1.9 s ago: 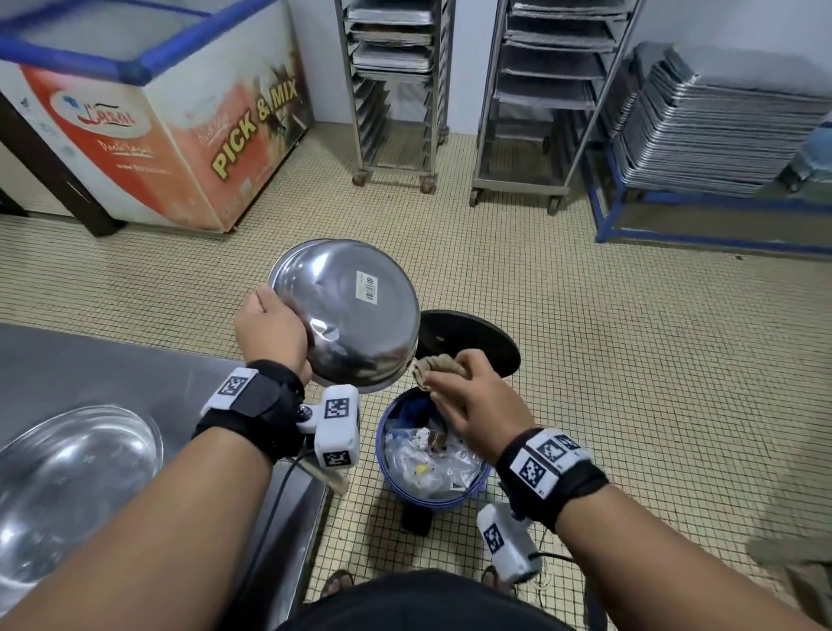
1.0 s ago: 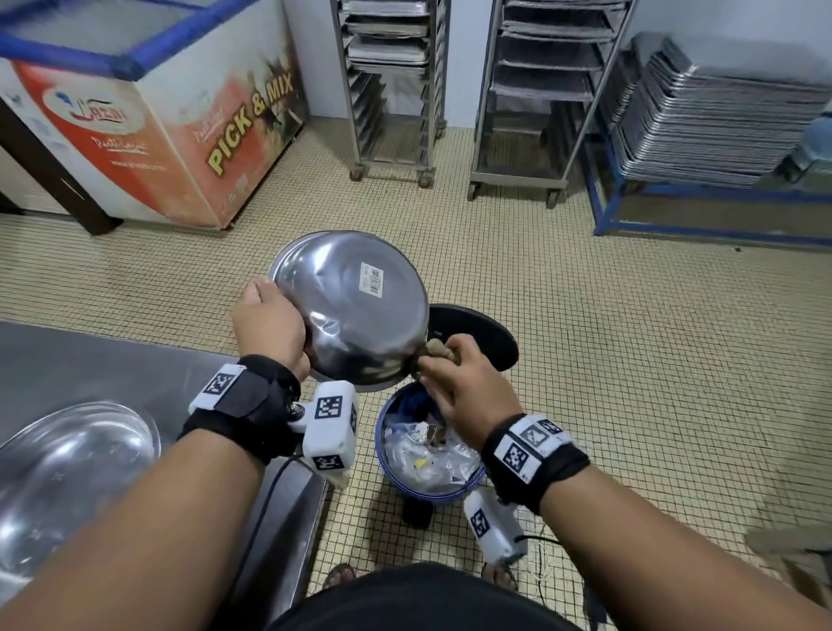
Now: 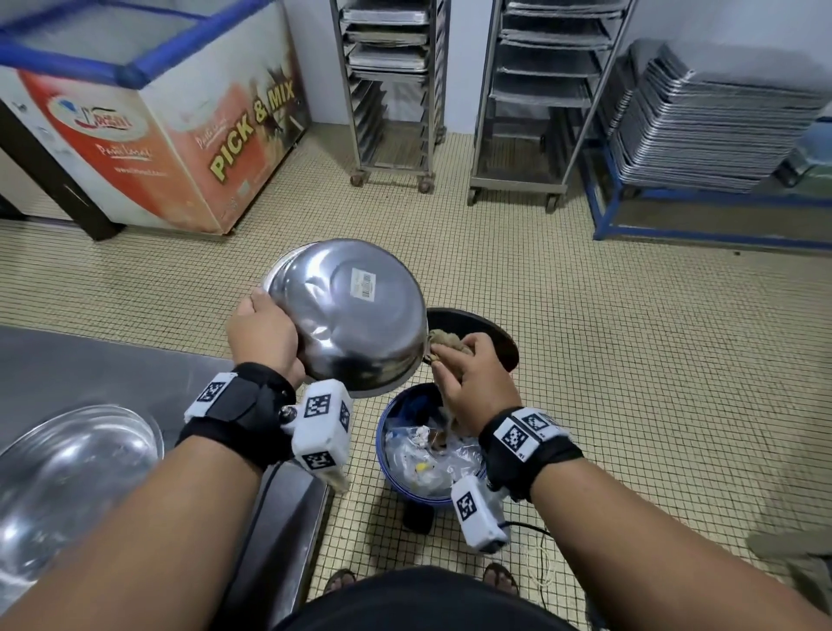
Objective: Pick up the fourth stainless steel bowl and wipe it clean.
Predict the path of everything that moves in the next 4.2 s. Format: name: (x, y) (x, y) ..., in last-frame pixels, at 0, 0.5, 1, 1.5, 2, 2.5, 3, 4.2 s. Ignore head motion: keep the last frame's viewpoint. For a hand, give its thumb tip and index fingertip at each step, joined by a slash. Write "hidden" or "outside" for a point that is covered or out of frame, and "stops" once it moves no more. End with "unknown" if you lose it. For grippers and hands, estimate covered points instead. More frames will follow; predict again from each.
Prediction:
wide stainless steel bowl with barcode sticker: (347, 316) (352, 304) (346, 303) (336, 304) (382, 313) (384, 299) (383, 329) (385, 339)
crumpled tan cloth: (445, 342) (435, 348) (452, 329) (460, 367) (407, 269) (445, 287) (401, 303) (453, 359)
left hand: (257, 286)/(286, 300) (263, 271)/(285, 294) (255, 276)/(281, 296) (252, 270)/(279, 294) (330, 267)/(345, 294) (332, 245)/(340, 291) (333, 281)/(359, 298) (347, 331)/(362, 270)
right hand: (434, 360)/(435, 341) (421, 370)/(417, 366) (451, 343)/(448, 326) (455, 373)/(454, 364) (401, 259)/(394, 240) (458, 231)/(448, 261) (400, 315)/(398, 285) (469, 313)/(455, 308)

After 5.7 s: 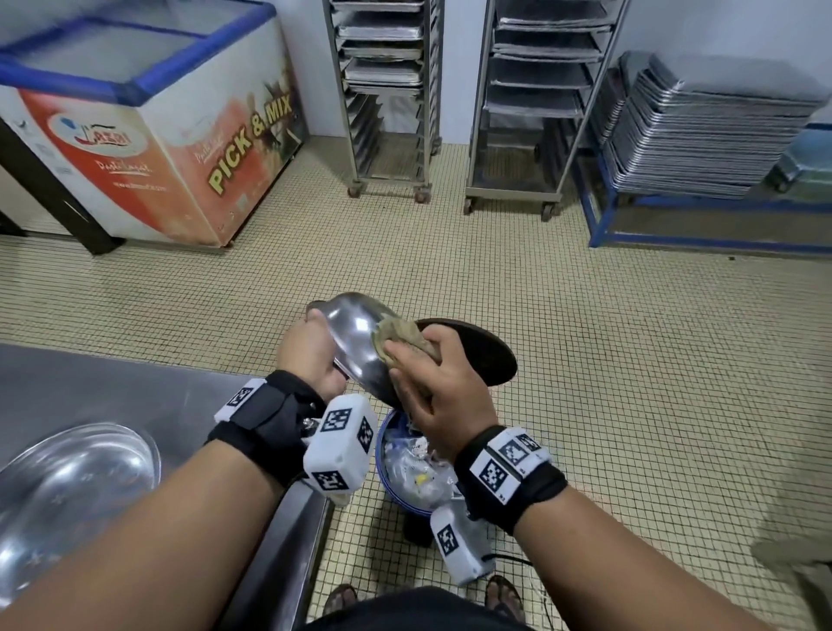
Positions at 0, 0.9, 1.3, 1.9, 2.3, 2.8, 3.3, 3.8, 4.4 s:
wide stainless steel bowl with barcode sticker: (364, 342) (379, 321) (396, 361) (424, 341) (408, 324) (393, 329) (404, 315) (400, 294) (410, 255)
crumpled tan cloth: (399, 338) (430, 395) (464, 369) (481, 372) (490, 387) (487, 332) (386, 313) (394, 353) (422, 258)
left hand: (345, 317)/(338, 325) (310, 291)/(304, 269) (349, 308)/(370, 288) (388, 344)/(387, 352) (355, 317)/(355, 305) (322, 297)/(352, 300) (336, 275)/(361, 271) (337, 262)/(359, 265) (356, 218)/(365, 201)
right hand: (397, 371)/(394, 341) (455, 364)/(430, 379) (478, 339)/(464, 346) (481, 316)/(472, 338) (484, 330)/(477, 331) (508, 280)/(491, 277) (383, 275)/(375, 276) (398, 353)/(403, 360) (427, 260)/(429, 268)

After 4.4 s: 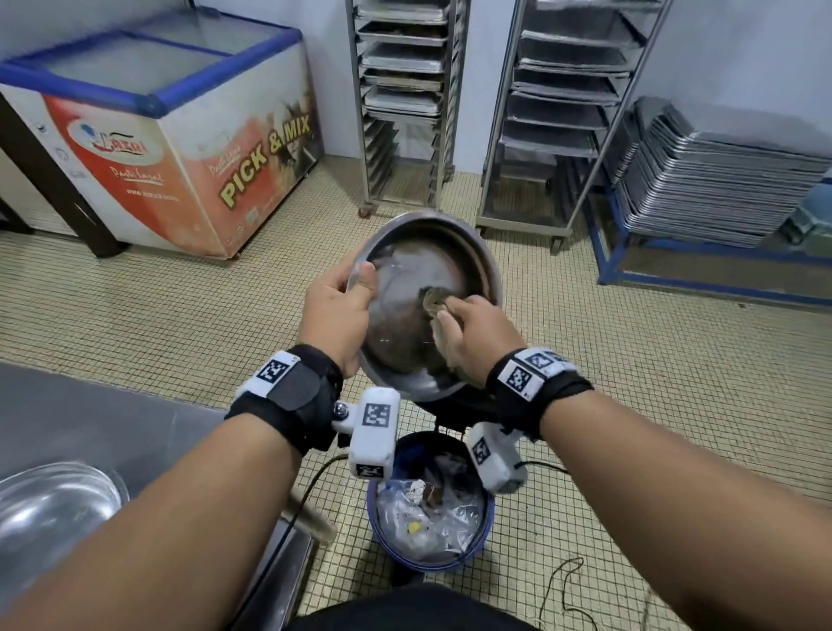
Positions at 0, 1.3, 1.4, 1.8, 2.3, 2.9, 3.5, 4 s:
wide stainless steel bowl with barcode sticker: (424, 304) (426, 300) (422, 298) (422, 298) (443, 316) (419, 335) (405, 349) (376, 295)
crumpled tan cloth: (435, 304) (436, 310) (424, 357) (439, 394) (434, 305) (407, 395) (452, 305) (437, 389)
left hand: (369, 262)/(380, 243) (380, 256)/(392, 235) (374, 257)/(382, 236) (360, 257)/(367, 231) (376, 273)/(393, 256) (349, 279)/(369, 265) (359, 290)/(367, 272) (326, 276)/(325, 239)
right hand: (442, 308)/(442, 314) (438, 318)/(437, 323) (422, 325)/(416, 348) (407, 360)/(402, 378) (452, 256)/(436, 270) (409, 377)/(407, 386) (462, 269)/(455, 267) (452, 355)/(433, 374)

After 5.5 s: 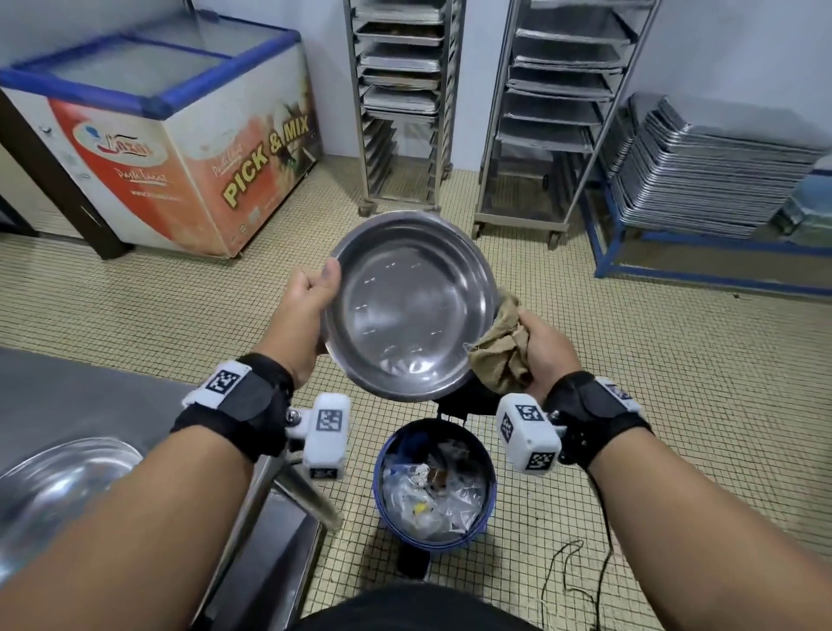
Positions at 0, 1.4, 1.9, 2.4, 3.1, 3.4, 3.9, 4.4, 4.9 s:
wide stainless steel bowl with barcode sticker: (410, 304) (431, 329) (422, 362) (414, 332) (420, 369) (424, 362) (444, 345) (272, 468) outside
crumpled tan cloth: (499, 349) (369, 367) (408, 334) (384, 386) (458, 355) (447, 393) (554, 386) (399, 467) outside
left hand: (347, 263)/(350, 280) (358, 291)/(381, 292) (365, 315)/(369, 320) (348, 307)/(352, 311) (369, 326)/(371, 333) (387, 327)/(386, 334) (371, 342)/(373, 323) (121, 562)/(123, 515) unknown
right hand: (514, 305)/(493, 318) (374, 369)/(364, 373) (419, 354)/(414, 341) (389, 389)/(381, 400) (457, 370)/(457, 365) (451, 413)/(454, 408) (562, 331)/(545, 347) (372, 411)/(368, 430) outside

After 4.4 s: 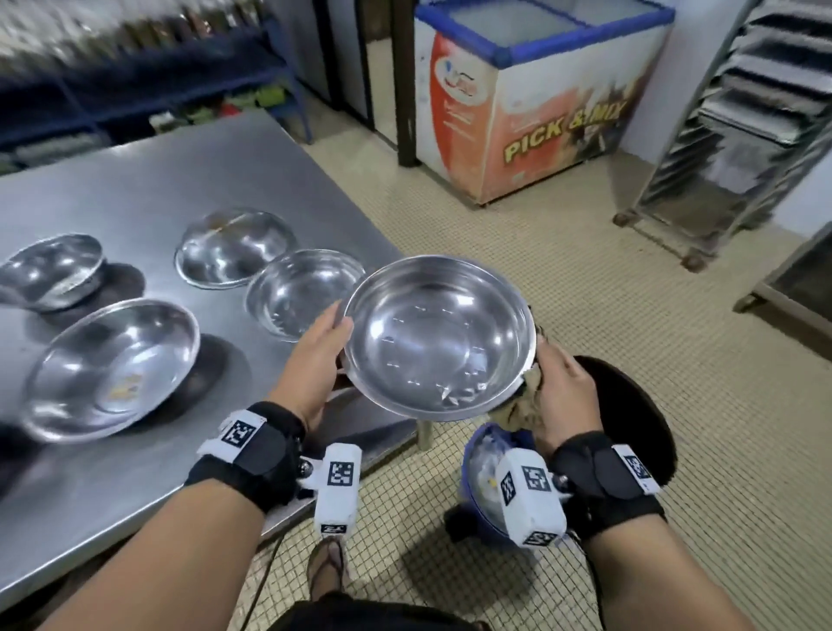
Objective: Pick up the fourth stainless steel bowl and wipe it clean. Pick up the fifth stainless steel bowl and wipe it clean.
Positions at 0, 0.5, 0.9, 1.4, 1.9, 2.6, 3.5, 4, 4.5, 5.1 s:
wide stainless steel bowl with barcode sticker: (438, 337) (108, 324) outside outside outside outside outside outside hidden hidden
small stainless steel bowl: (52, 271) (52, 271) (52, 271) (52, 271) (52, 271) (52, 271) (23, 236) (116, 270) (370, 356) (603, 417)
crumpled tan cloth: (521, 401) (197, 345) outside outside outside (35, 271) (106, 264) (125, 341) (400, 432) (595, 394)
left hand: (352, 312)/(363, 292) outside outside outside outside outside outside (8, 242)/(53, 239) (311, 304)/(331, 288) (576, 349)/(591, 332)
right hand: (530, 346)/(516, 360) (181, 284)/(173, 285) outside outside outside (31, 242)/(16, 248) (100, 231)/(97, 237) (146, 301)/(116, 293) (422, 387)/(418, 374) (617, 371)/(596, 371)

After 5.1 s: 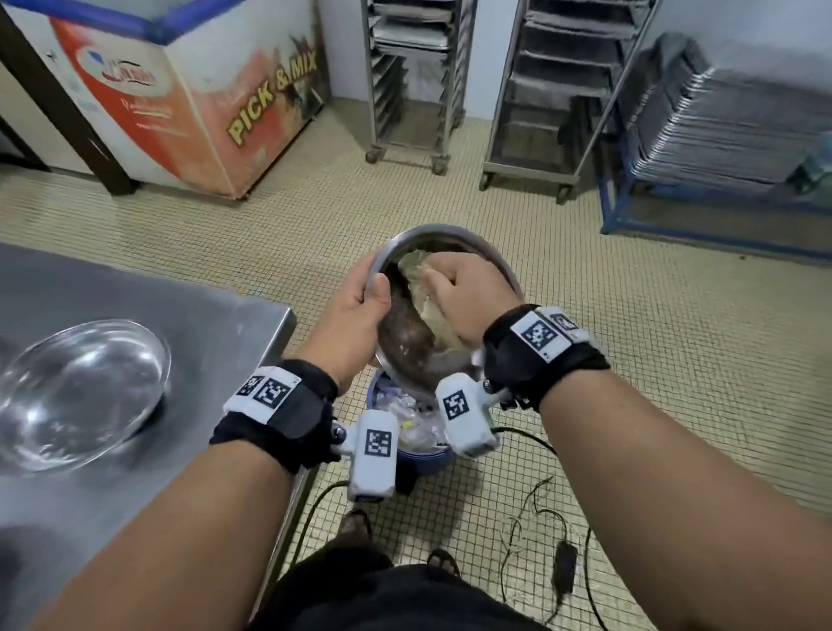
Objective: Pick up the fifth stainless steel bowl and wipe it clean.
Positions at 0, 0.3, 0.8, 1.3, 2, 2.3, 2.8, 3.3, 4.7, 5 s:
small stainless steel bowl: (439, 310) (431, 290) (406, 248) (421, 234) (412, 227) (403, 226) (411, 221) (413, 219) (409, 202) (397, 205)
crumpled tan cloth: (422, 295) (392, 306) (402, 243) (426, 255) (399, 266) (405, 191) (400, 270) (412, 235) (400, 240) (406, 268)
left hand: (385, 267)/(390, 248) (371, 236)/(385, 222) (368, 190)/(383, 179) (387, 173)/(389, 166) (376, 175)/(396, 165) (374, 168)/(391, 161) (387, 168)/(401, 152) (408, 177)/(423, 152) (381, 162)/(388, 135) (367, 162)/(370, 139)
right hand: (425, 266)/(413, 277) (398, 299)/(376, 291) (417, 239)/(404, 241) (429, 246)/(421, 257) (403, 254)/(394, 259) (417, 185)/(409, 197) (399, 266)/(392, 273) (412, 248)/(401, 242) (407, 233)/(404, 246) (407, 257)/(406, 271)

